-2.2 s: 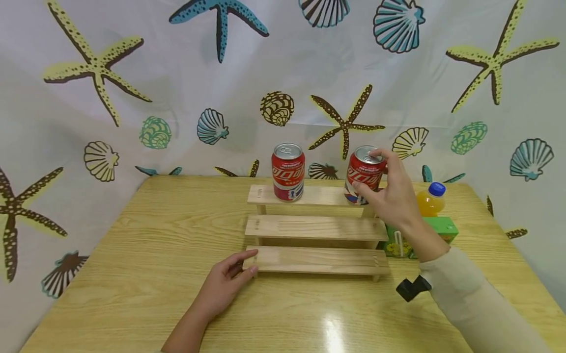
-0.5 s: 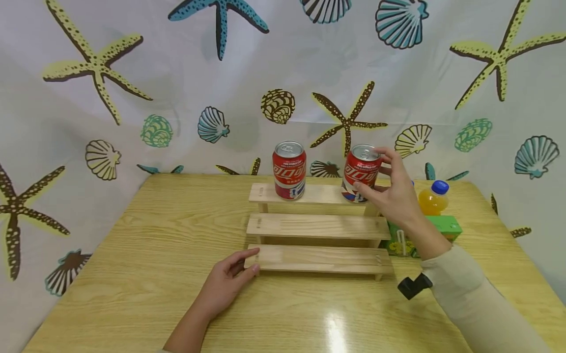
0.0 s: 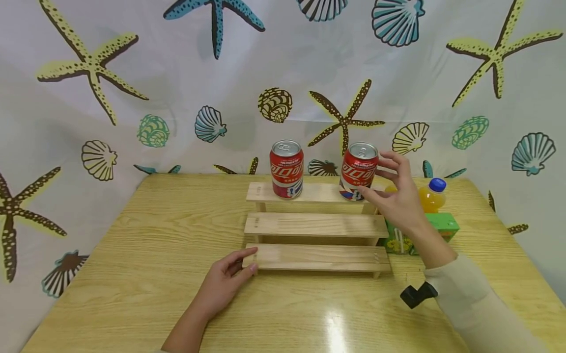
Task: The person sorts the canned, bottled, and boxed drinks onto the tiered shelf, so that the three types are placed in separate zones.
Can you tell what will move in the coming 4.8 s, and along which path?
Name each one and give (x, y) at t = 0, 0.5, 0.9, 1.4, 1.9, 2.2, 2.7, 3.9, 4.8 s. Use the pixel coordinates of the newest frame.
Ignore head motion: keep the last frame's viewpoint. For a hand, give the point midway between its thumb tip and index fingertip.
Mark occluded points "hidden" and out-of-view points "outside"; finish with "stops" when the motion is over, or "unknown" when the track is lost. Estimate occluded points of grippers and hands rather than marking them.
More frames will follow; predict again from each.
right hand: (347, 170) (351, 179) (350, 187) (352, 197) (352, 208) (352, 214) (350, 222) (363, 218) (394, 210)

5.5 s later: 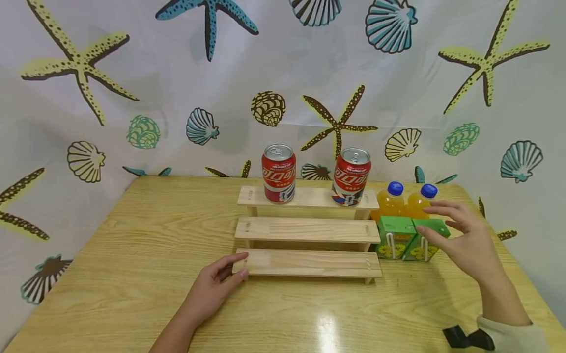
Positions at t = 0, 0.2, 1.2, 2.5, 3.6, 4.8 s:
green drink carton with straw: (425, 240) (425, 240) (425, 240) (426, 242) (427, 243) (437, 243)
right hand: (392, 215) (393, 217) (396, 223) (393, 230) (395, 229) (406, 228)

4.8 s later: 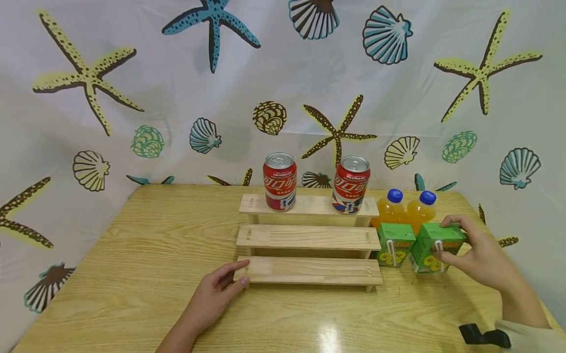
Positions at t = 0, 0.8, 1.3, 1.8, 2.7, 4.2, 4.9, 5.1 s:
green drink carton with straw: (436, 248) (434, 251) (425, 252) (412, 254) (398, 251) (366, 247) (343, 243) (337, 239)
right hand: (407, 234) (405, 236) (397, 238) (387, 238) (372, 237) (343, 232) (324, 228) (318, 225)

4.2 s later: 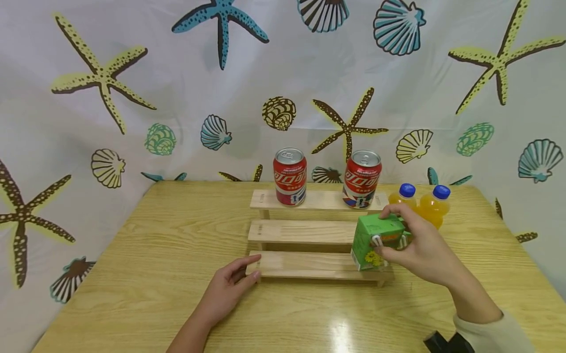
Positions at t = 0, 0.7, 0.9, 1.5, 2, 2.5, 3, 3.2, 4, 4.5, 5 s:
green drink carton with straw: (378, 242) (354, 238) (348, 235) (331, 227) (317, 223) (303, 218) (297, 215) (295, 215) stops
right hand: (354, 228) (335, 223) (329, 221) (312, 214) (299, 210) (285, 205) (279, 203) (277, 203) (273, 203) (276, 203) (284, 202)

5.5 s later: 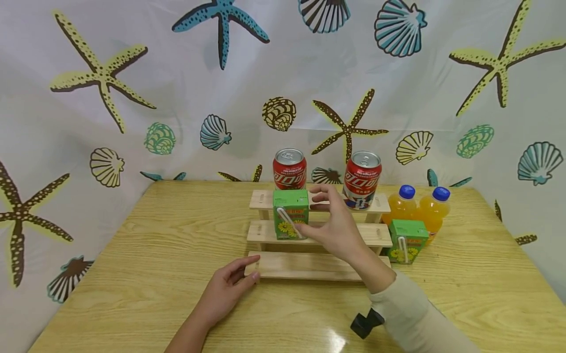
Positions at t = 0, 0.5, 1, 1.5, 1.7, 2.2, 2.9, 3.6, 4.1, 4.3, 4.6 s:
right hand: (287, 205) (292, 209) (297, 212) (303, 216) (305, 219) (315, 224) (322, 220) (332, 220) (342, 220) (346, 220) (357, 216)

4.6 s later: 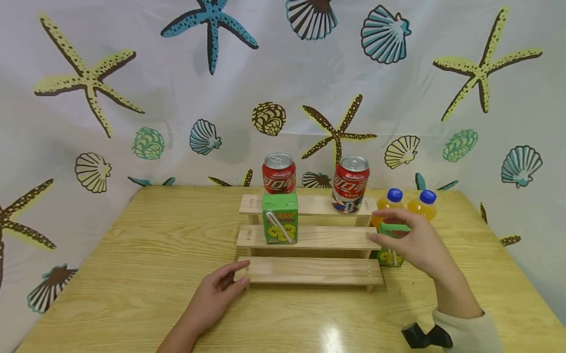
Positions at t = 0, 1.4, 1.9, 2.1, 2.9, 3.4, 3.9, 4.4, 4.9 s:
right hand: (347, 219) (363, 220) (366, 225) (368, 222) (370, 221) (372, 221) (372, 223) stops

